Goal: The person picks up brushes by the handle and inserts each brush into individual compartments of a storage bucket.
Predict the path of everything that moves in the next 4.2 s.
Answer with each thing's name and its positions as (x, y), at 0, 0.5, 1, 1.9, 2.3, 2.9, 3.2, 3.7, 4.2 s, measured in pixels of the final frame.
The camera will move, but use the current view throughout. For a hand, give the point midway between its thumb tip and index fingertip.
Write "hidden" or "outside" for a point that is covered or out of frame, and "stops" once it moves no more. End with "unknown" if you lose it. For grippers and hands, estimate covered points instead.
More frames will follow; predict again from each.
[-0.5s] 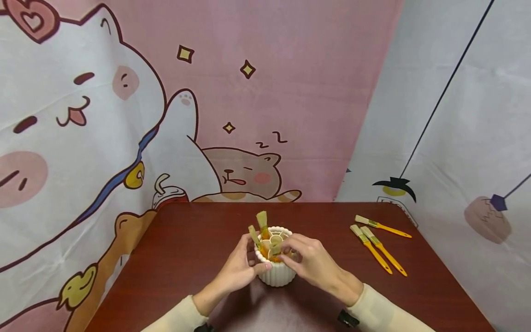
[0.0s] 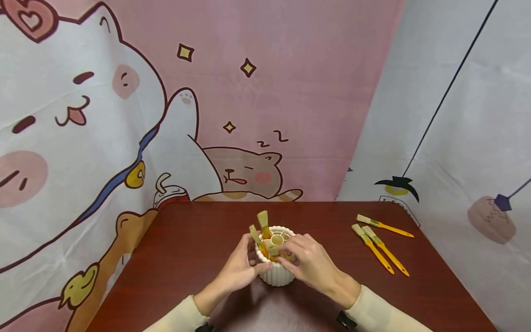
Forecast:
yellow-handled paintbrush: (274, 253) (270, 253) (261, 248) stops
right hand: (283, 257) (280, 259) (291, 251) (327, 230) (338, 226) (349, 225) (353, 225) (362, 229) (371, 238)

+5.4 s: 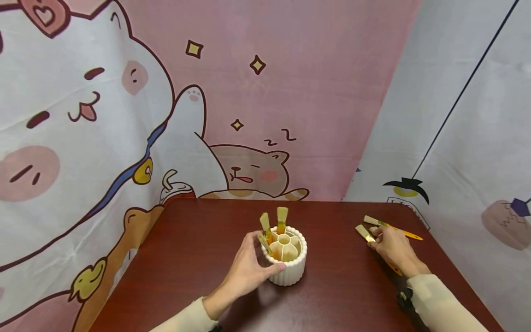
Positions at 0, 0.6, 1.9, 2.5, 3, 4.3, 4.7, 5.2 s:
yellow-handled paintbrush: (376, 245) (377, 245) (369, 240) (361, 238) (352, 236) (328, 232) (317, 229) (302, 230)
right hand: (378, 240) (378, 242) (366, 237) (361, 234) (355, 233) (333, 232) (324, 232) (312, 233)

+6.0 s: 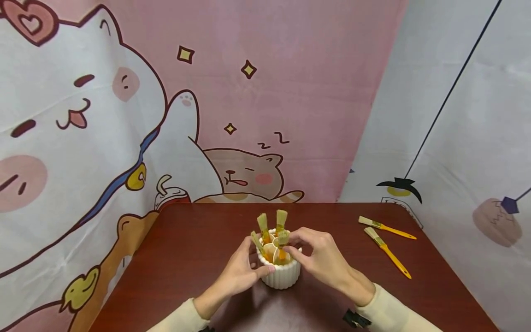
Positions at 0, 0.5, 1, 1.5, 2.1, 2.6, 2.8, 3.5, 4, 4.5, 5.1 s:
yellow-handled paintbrush: (282, 246) (283, 251) (275, 255) (275, 256) (267, 257) stops
right hand: (290, 248) (288, 254) (285, 260) (283, 263) (291, 258) (295, 256) (300, 253) (311, 244) (319, 238) (325, 236) (334, 232)

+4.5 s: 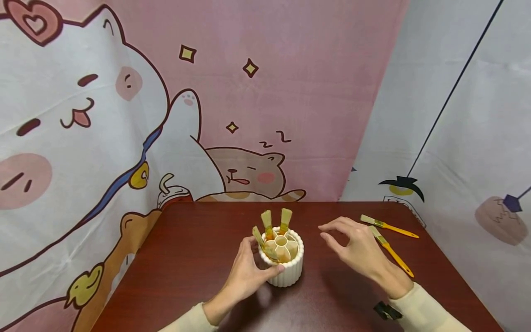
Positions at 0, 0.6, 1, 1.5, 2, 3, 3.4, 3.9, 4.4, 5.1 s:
right hand: (327, 234) (336, 230) (342, 229) (351, 229) (363, 229) (383, 232) (391, 239) stops

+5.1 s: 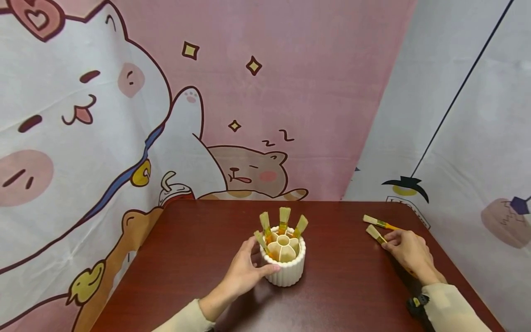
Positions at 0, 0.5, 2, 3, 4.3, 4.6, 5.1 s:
yellow-handled paintbrush: (389, 248) (386, 246) (362, 240) (344, 238) (312, 236) (301, 238) (291, 241)
right hand: (392, 243) (387, 241) (361, 238) (347, 239) (316, 239) (307, 239) (297, 241)

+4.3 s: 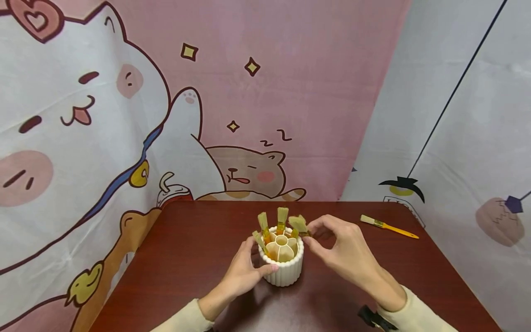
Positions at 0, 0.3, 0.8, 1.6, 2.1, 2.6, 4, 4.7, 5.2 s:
yellow-handled paintbrush: (310, 235) (299, 237) (289, 240) (284, 247) (282, 249) (281, 253) (283, 256) (278, 256) (278, 256)
right hand: (314, 238) (305, 239) (295, 240) (294, 249) (293, 252) (292, 257) (294, 260) (327, 241) (348, 228)

